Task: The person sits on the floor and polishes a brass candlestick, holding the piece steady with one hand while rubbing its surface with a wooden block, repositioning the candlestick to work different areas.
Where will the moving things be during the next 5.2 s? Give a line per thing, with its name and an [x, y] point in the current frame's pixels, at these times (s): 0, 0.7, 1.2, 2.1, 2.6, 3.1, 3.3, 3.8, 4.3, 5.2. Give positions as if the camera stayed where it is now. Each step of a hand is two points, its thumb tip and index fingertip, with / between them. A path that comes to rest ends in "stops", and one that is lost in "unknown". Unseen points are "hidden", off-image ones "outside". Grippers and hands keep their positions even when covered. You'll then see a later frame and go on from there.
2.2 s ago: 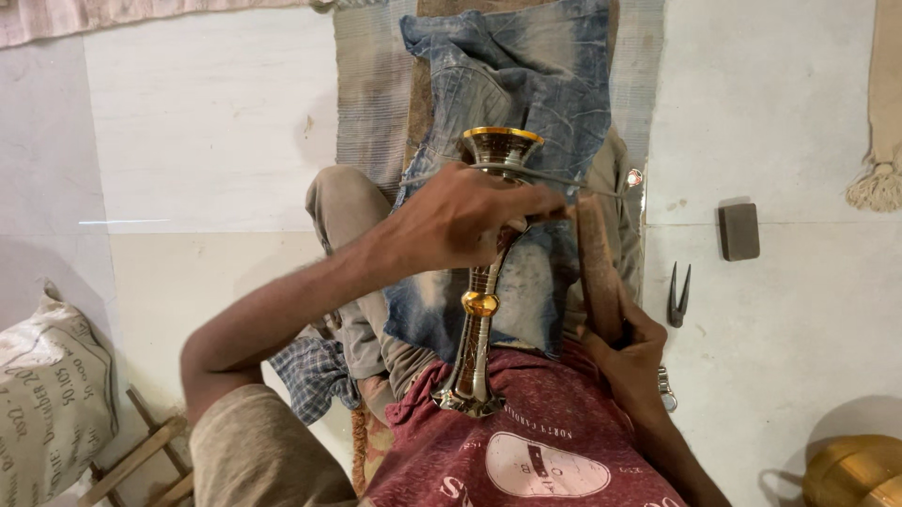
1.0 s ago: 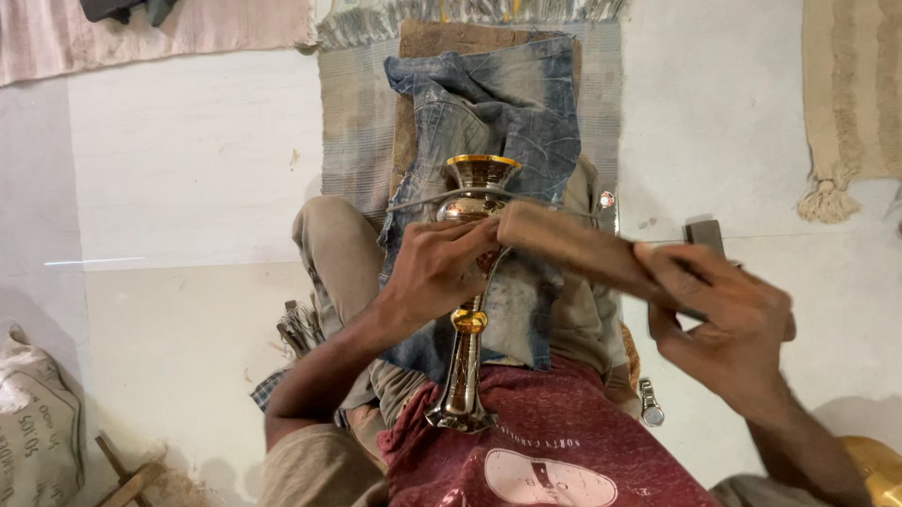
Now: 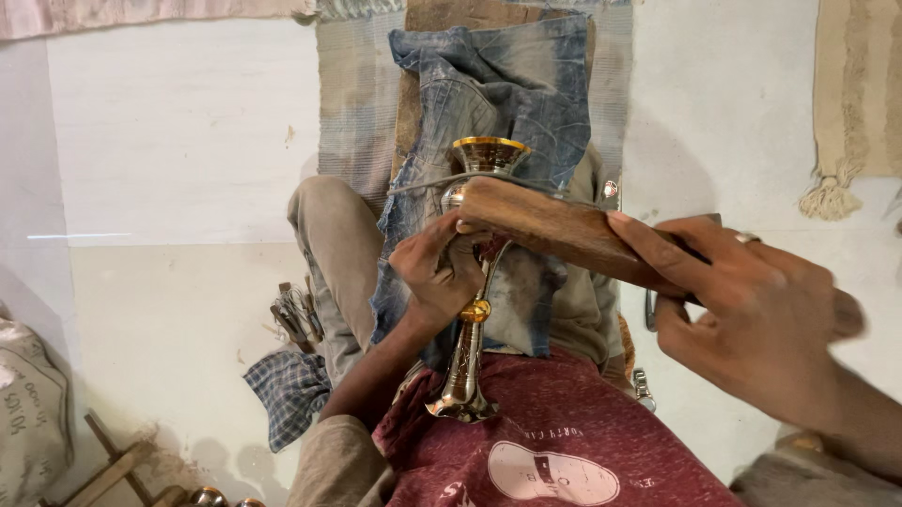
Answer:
wooden block mallet: [641, 253] [641, 249] [638, 240] [612, 267] [570, 281] [604, 303] [605, 314] [626, 253] [637, 202] [627, 200]
small engraving chisel: [469, 232] hidden hidden [490, 222] [528, 219] [536, 247] [534, 250] [528, 221] [490, 225] hidden
left hand: [465, 225]/[469, 204] [475, 236]/[472, 236] [476, 257]/[494, 220] [483, 243]/[513, 227] [485, 218]/[548, 204] [506, 227]/[551, 240] [502, 229]/[535, 240] [483, 237]/[535, 208] [482, 254]/[484, 219] [466, 228]/[467, 206]
right hand: [671, 286]/[626, 224] [662, 278]/[582, 235] [678, 268]/[644, 218] [642, 302]/[645, 255] [552, 331]/[584, 281] [571, 326]/[600, 304] [579, 327]/[597, 314] [643, 306]/[664, 248] [669, 234]/[623, 176] [669, 236]/[594, 172]

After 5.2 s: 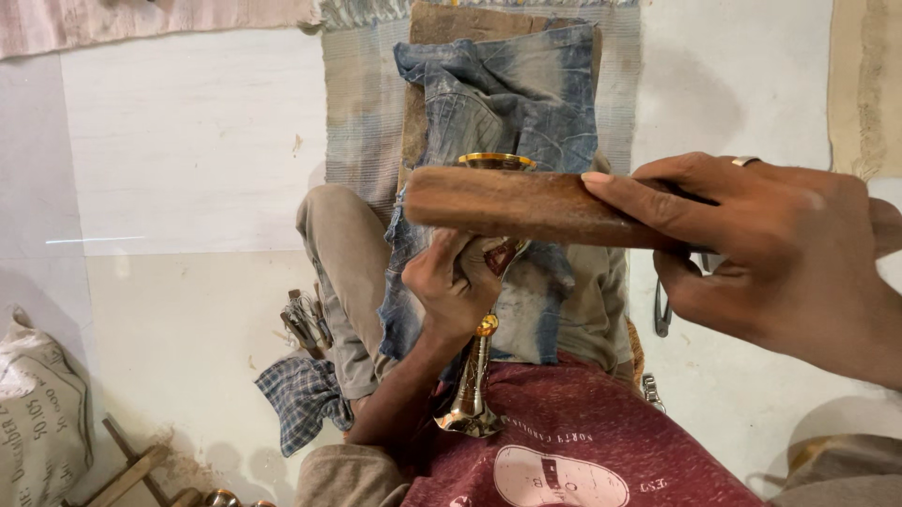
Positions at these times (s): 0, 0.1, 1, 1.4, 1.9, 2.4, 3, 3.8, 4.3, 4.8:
wooden block mallet: [634, 211] [628, 220] [607, 224] [635, 197] [612, 179] [631, 208] [631, 270] [663, 215] [637, 243] [672, 288]
small engraving chisel: hidden hidden [503, 205] [508, 209] hidden hidden [521, 235] hidden hidden [376, 216]
left hand: [473, 237]/[474, 215] [476, 245]/[482, 229] [475, 234]/[501, 196] [480, 238]/[518, 202] [473, 236]/[483, 213] [476, 255]/[490, 226] [499, 239]/[528, 226] [485, 249]/[504, 225] [494, 256]/[525, 229] [404, 221]/[385, 205]
right hand: [678, 246]/[600, 184] [669, 252]/[591, 203] [634, 280]/[624, 202] [674, 242]/[664, 183] [654, 205]/[553, 162] [656, 224]/[593, 194] [651, 323]/[665, 259] [718, 251]/[632, 210] [686, 278]/[665, 222] [627, 323]/[632, 309]

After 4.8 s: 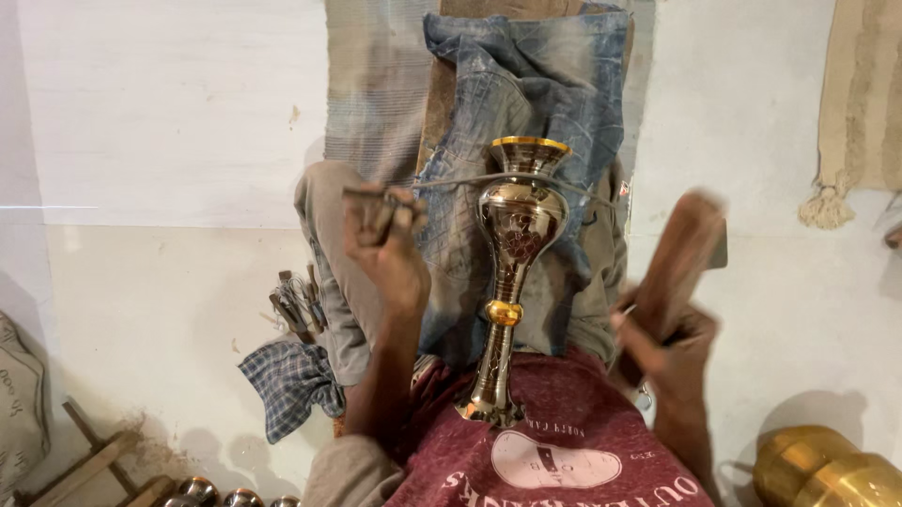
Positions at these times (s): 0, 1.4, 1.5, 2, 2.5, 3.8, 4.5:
wooden block mallet: [667, 284] [669, 311] [667, 315] [616, 263] [613, 272] [659, 162] [724, 275]
small engraving chisel: [378, 197] [484, 162] [540, 155] [567, 189] [570, 218] [519, 189] [578, 228]
left hand: [407, 205]/[388, 187] [501, 183]/[511, 156] [532, 169]/[550, 138] [541, 191]/[589, 176] [541, 204]/[595, 208] [514, 202]/[531, 168] [542, 234]/[604, 220]
right hand: [621, 317]/[626, 304] [575, 310]/[589, 299] [566, 297]/[580, 286] [585, 293]/[588, 275] [610, 320]/[640, 267] [706, 226]/[690, 138] [647, 325]/[665, 291]

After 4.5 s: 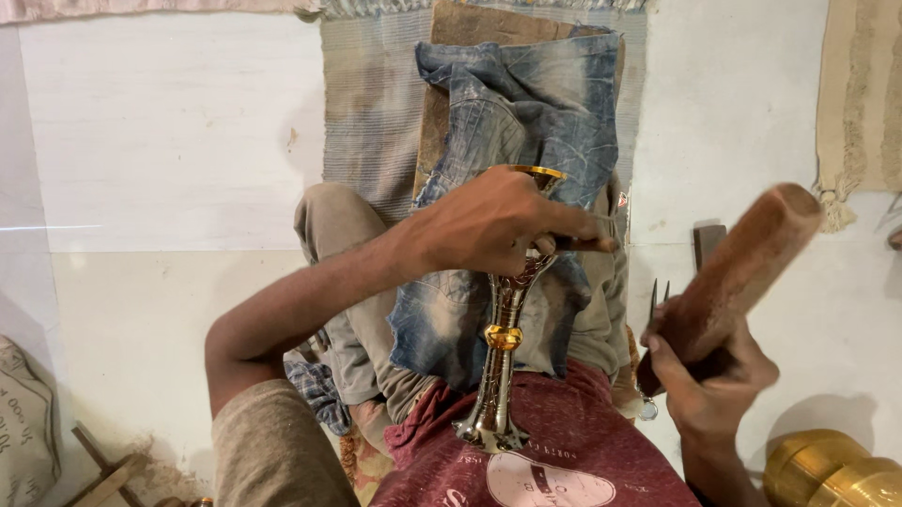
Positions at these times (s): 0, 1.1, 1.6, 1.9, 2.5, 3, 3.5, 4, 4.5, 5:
wooden block mallet: [726, 286] [694, 370] [692, 291] [717, 206] [633, 221] [700, 268] [676, 334] [692, 382] [698, 323] [696, 215]
small engraving chisel: [578, 244] [586, 284] [573, 242] [546, 217] [553, 210] [577, 235] [585, 266] [585, 298] [586, 264] [553, 223]
engraved brass candlestick: [507, 307] [521, 311] [521, 307] [521, 302] [517, 302] [515, 302] [520, 307] [530, 309] [534, 307] [532, 300]
left hand: [542, 250]/[603, 236] [564, 247]/[586, 276] [553, 241]/[582, 230] [516, 225]/[549, 198] [537, 220]/[563, 197] [551, 243]/[588, 223] [549, 250]/[595, 256] [570, 279]/[591, 299] [541, 240]/[593, 252] [524, 240]/[550, 211]
right hand: [650, 337]/[667, 303] [638, 363]/[651, 351] [699, 330]/[717, 293] [732, 274]/[729, 180] [629, 277]/[645, 207] [711, 318]/[732, 274] [665, 363]/[695, 349] [665, 371]/[692, 360] [707, 371]/[735, 335] [759, 287]/[723, 192]

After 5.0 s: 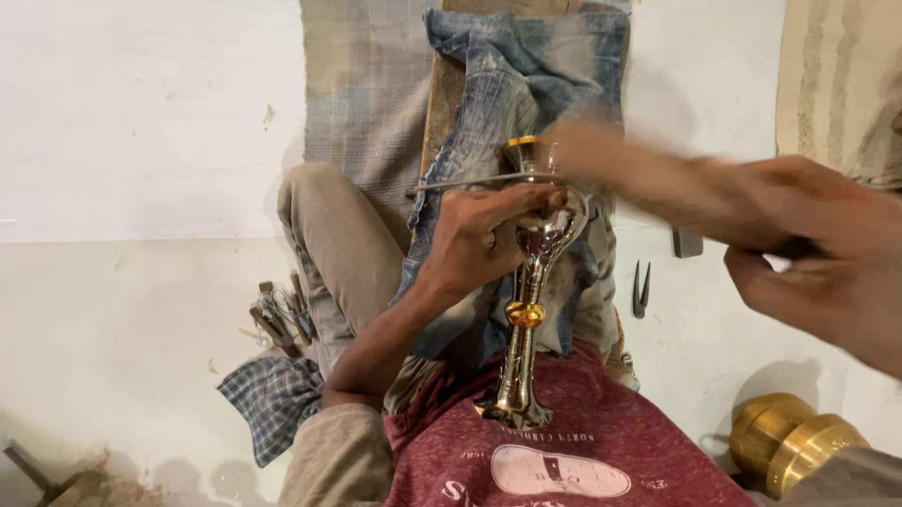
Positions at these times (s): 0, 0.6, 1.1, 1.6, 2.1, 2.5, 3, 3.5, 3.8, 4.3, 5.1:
wooden block mallet: [691, 194] [669, 152] [706, 241] [671, 326] [679, 370] [743, 352] [686, 224] [665, 200] [759, 177] [700, 298] [654, 356]
small engraving chisel: [552, 204] [556, 202] [583, 225] [593, 260] [591, 292] [580, 268] [566, 242] [552, 216] [567, 219] [572, 241] [587, 301]
engraved brass candlestick: [530, 283] [529, 282] [524, 286] [530, 288] [538, 292] [539, 290] [534, 284] [533, 285] [533, 285] [539, 286] [547, 291]
left hand: [521, 223]/[551, 192] [540, 205]/[563, 192] [528, 224]/[581, 208] [557, 238]/[605, 253] [570, 272]/[586, 280] [546, 226]/[595, 252] [507, 221]/[532, 209] [522, 220]/[554, 198] [524, 227]/[569, 201] [548, 235]/[607, 238] [579, 260]/[594, 278]
right hand: [748, 262]/[718, 172] [715, 225]/[693, 123] [730, 289]/[750, 236] [671, 349]/[682, 323] [650, 354]/[689, 328] [689, 342]/[700, 338] [748, 250]/[678, 182] [694, 259]/[657, 168] [708, 269]/[717, 207] [723, 311]/[723, 294] [673, 362]/[692, 358]

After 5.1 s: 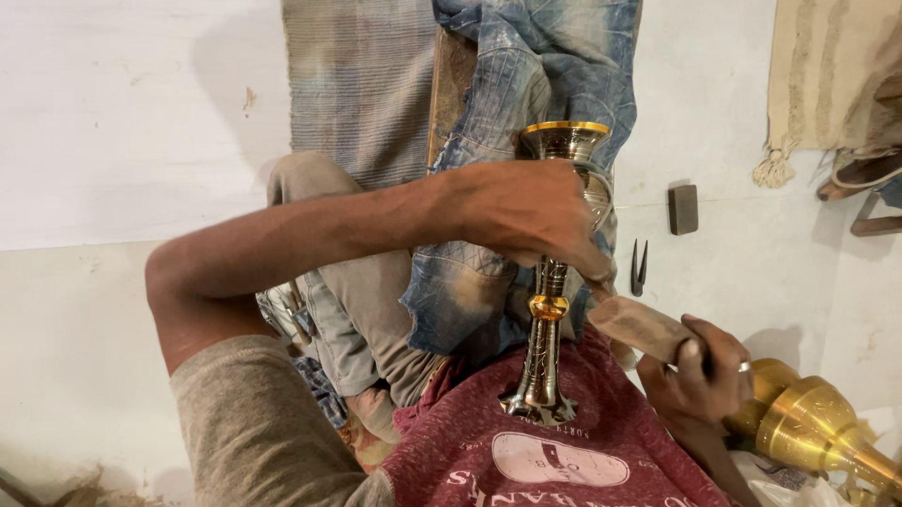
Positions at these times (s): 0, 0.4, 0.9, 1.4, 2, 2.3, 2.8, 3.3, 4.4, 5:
wooden block mallet: [655, 334] [693, 255] [668, 168] [731, 193] [702, 259] [695, 286] [705, 231] [684, 211] [672, 201] [684, 288]
small engraving chisel: [593, 284] [562, 254] [521, 214] [571, 224] [566, 221] [568, 241] [547, 225] hidden [527, 235] [562, 247]
engraved brass candlestick: [552, 276] [553, 272] [546, 268] [540, 271] [539, 269] [539, 267] [538, 267] [540, 268] [530, 273] [527, 275]
left hand: [585, 244]/[600, 261] [527, 220]/[562, 207] [503, 221]/[521, 202] [530, 228]/[569, 209] [529, 231]/[568, 210] [530, 228]/[579, 225] [511, 226]/[549, 208] [507, 234]/[529, 215] [509, 246]/[529, 233] [544, 245]/[574, 236]
right hand: [673, 338]/[694, 334] [746, 288]/[739, 233] [744, 213]/[662, 137] [713, 248]/[727, 188] [726, 289]/[720, 242] [703, 287]/[709, 269] [724, 279]/[727, 193] [739, 247]/[665, 194] [732, 240]/[675, 188] [702, 313]/[732, 286]

